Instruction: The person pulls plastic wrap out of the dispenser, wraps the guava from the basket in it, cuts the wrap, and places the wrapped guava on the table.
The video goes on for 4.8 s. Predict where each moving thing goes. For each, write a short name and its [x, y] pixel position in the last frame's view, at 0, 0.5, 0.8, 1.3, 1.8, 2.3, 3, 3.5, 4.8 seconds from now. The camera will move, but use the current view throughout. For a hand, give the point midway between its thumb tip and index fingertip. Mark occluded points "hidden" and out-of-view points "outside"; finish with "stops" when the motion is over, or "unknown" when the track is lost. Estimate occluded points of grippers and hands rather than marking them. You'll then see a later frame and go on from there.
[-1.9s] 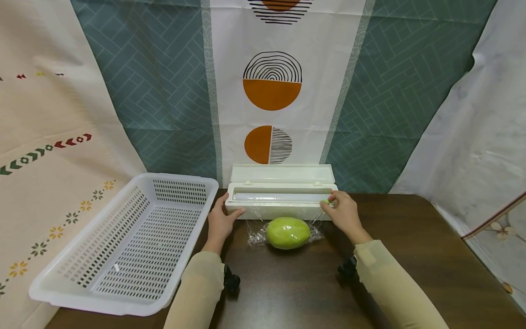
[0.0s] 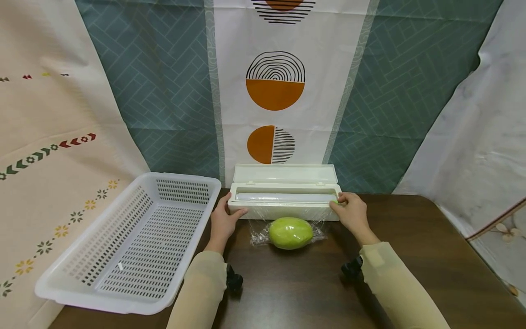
left hand: [235, 201] [235, 201] [235, 201] [235, 201] [243, 208] [252, 212] [247, 218] [244, 225] [259, 218]
right hand: [333, 203] [335, 202] [339, 202] [344, 207] [332, 207] [329, 205] [336, 218] [339, 230] [333, 232]

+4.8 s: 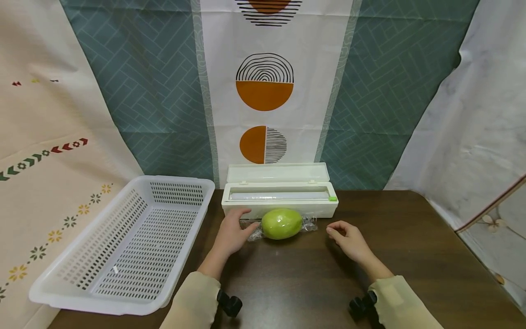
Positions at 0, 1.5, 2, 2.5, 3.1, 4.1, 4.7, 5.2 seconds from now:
left hand: [252, 217] [282, 229] stops
right hand: [325, 229] [322, 219] [304, 224] [301, 231] [307, 230] [304, 229] [303, 224] [303, 224]

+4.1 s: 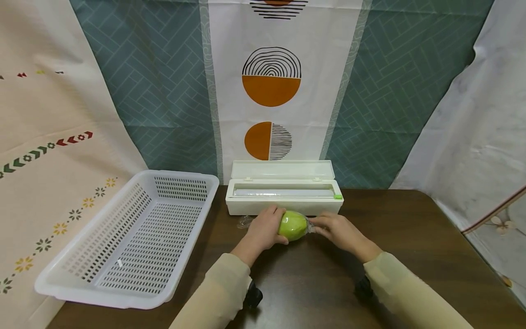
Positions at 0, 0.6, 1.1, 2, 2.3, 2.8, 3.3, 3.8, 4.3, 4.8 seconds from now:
right hand: [309, 227] [307, 222] [307, 222] [308, 225] [305, 225] [307, 228] [305, 229] [307, 233] [306, 232] [288, 228]

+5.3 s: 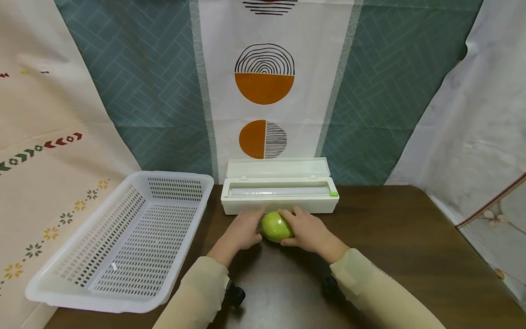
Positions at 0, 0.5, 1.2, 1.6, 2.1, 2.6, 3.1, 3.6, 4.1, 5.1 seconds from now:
left hand: [261, 222] [259, 232] [258, 233] [261, 227] [256, 228] [260, 230] stops

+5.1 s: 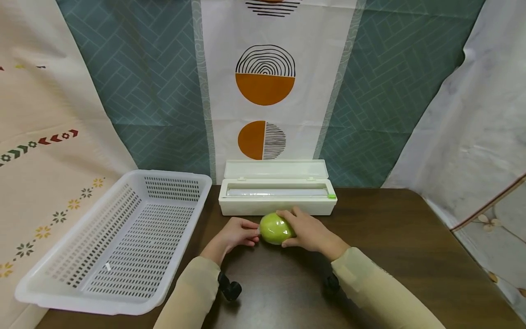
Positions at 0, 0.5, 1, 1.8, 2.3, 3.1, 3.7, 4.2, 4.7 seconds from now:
green guava: [279, 228] [279, 229] [280, 229] [279, 230] [279, 230] [280, 233] [285, 232] [296, 230] hidden
clear plastic wrap sheet: [278, 228] [278, 229] [278, 229] [277, 230] [277, 230] [280, 233] [285, 232] [296, 230] hidden
left hand: [258, 231] [258, 232] [257, 232] [257, 231] [257, 230] [260, 221] [270, 219] [269, 221] unknown
right hand: [277, 230] [277, 230] [277, 230] [276, 230] [276, 230] [281, 231] [290, 229] [297, 223] unknown

